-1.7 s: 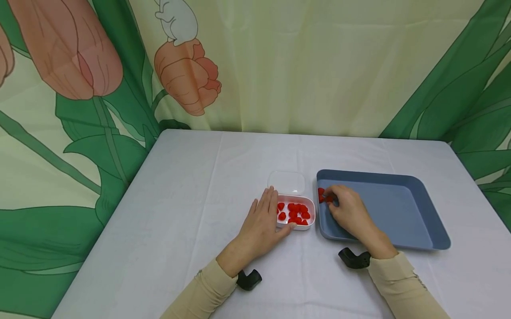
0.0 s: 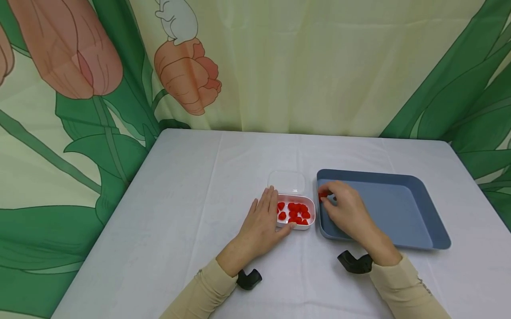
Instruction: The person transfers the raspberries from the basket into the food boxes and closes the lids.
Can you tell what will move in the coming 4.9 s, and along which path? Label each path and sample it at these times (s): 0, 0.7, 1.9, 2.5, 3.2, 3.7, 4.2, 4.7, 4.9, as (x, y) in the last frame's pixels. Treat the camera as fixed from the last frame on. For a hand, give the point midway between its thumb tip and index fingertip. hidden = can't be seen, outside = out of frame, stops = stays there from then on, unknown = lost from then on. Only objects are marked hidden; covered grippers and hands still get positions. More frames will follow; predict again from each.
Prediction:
red raspberry: (323, 198) (308, 197) (286, 209) stops
right hand: (323, 197) (306, 201) (289, 206) (296, 204) (306, 199) (322, 194) (326, 196) stops

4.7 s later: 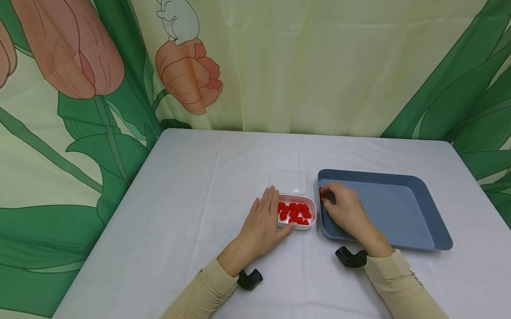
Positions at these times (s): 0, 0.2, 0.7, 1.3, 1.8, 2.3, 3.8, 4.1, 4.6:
red raspberry: (323, 198) (323, 198) (324, 199) (325, 199) (326, 201) (327, 197) (313, 195) (307, 198) (300, 204)
right hand: (326, 197) (325, 198) (326, 199) (325, 199) (328, 199) (329, 198) (314, 200) (308, 203) (301, 207)

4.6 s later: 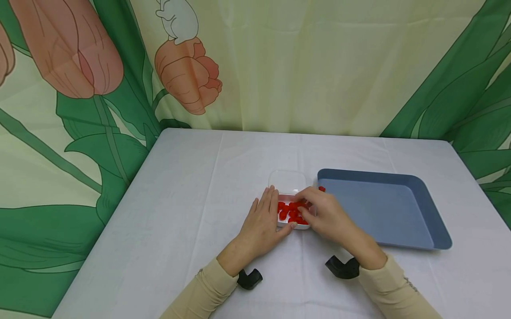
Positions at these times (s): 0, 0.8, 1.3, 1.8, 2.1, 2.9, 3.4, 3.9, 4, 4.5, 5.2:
red raspberry: (299, 204) (292, 213) stops
right hand: (300, 207) (301, 204) (312, 197) (320, 193) (326, 191) stops

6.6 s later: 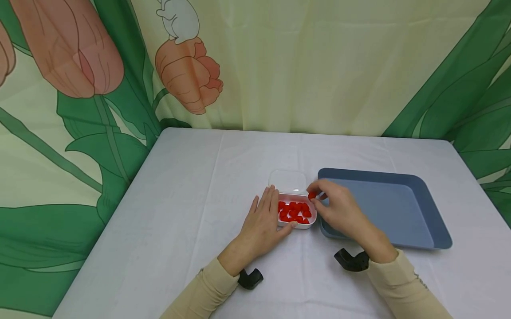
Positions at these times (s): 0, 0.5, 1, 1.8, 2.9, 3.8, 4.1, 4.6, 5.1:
clear plastic lid: (287, 182) (287, 182) (287, 182) (287, 182) (287, 182) (286, 180) (284, 179) (287, 173) (292, 171)
red raspberry: (312, 195) (309, 202) (308, 207) (308, 207) hidden hidden hidden hidden hidden
right hand: (313, 198) (310, 206) (310, 205) (313, 182) (297, 179) (294, 181) (294, 176) (303, 161) (310, 164)

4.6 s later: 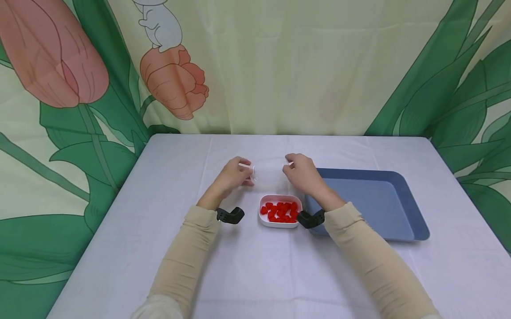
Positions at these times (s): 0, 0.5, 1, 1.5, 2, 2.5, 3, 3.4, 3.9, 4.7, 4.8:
clear plastic lid: (271, 175) (275, 172) (279, 176) (281, 186) (280, 197) (280, 205) (281, 209) stops
left hand: (255, 168) (260, 168) (264, 172) (264, 186) (263, 199) (266, 210) (272, 221) stops
right hand: (288, 162) (293, 165) (297, 169) (301, 184) (301, 202) (299, 213) (296, 222) (292, 218) (294, 221) stops

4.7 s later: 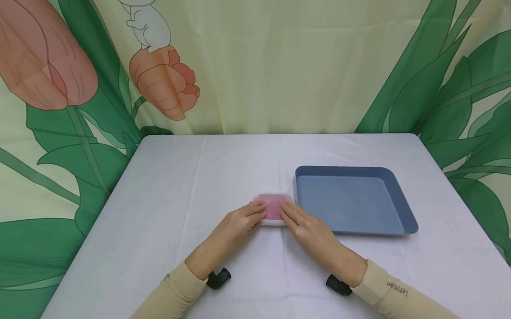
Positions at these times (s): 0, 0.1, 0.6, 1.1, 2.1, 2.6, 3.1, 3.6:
left hand: (266, 219) (266, 218) (267, 219) (271, 219) (274, 215) (274, 213) (273, 211) (270, 209)
right hand: (291, 218) (290, 219) (290, 218) (290, 218) (277, 217) (278, 214) stops

